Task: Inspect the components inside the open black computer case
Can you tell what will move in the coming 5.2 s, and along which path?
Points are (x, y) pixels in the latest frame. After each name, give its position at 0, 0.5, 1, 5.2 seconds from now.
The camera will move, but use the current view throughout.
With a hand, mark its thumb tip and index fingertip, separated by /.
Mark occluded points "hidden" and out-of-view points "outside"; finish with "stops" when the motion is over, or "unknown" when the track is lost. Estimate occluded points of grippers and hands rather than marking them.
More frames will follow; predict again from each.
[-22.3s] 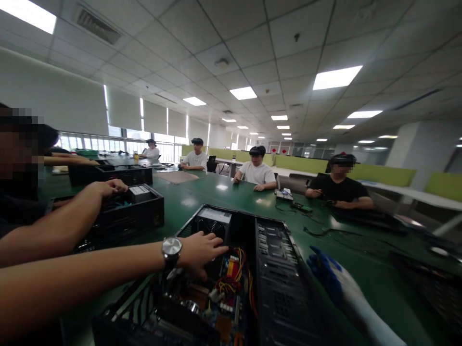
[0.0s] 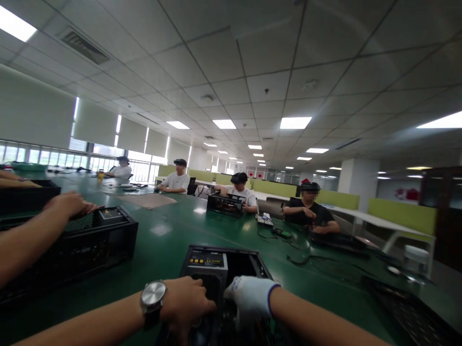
large black computer case with drive bays: (226, 204) (226, 204) (226, 204) (265, 330)
small open black computer case: (220, 298) (223, 301) (230, 318) (122, 264)
left hand: (184, 344)/(209, 311) outside/(229, 309) (198, 345)/(223, 299) outside
right hand: (239, 324)/(228, 311) (221, 320)/(216, 308) unknown

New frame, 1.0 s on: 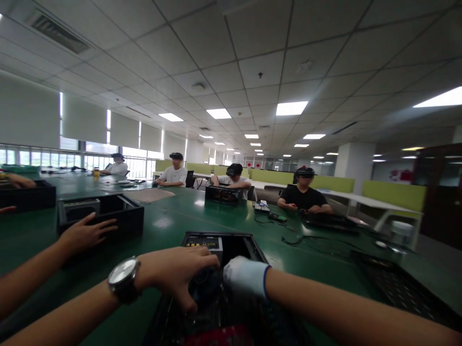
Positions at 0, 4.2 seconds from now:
large black computer case with drive bays: (224, 194) (246, 293)
small open black computer case: (220, 288) (116, 247)
left hand: (193, 312)/(216, 275) outside

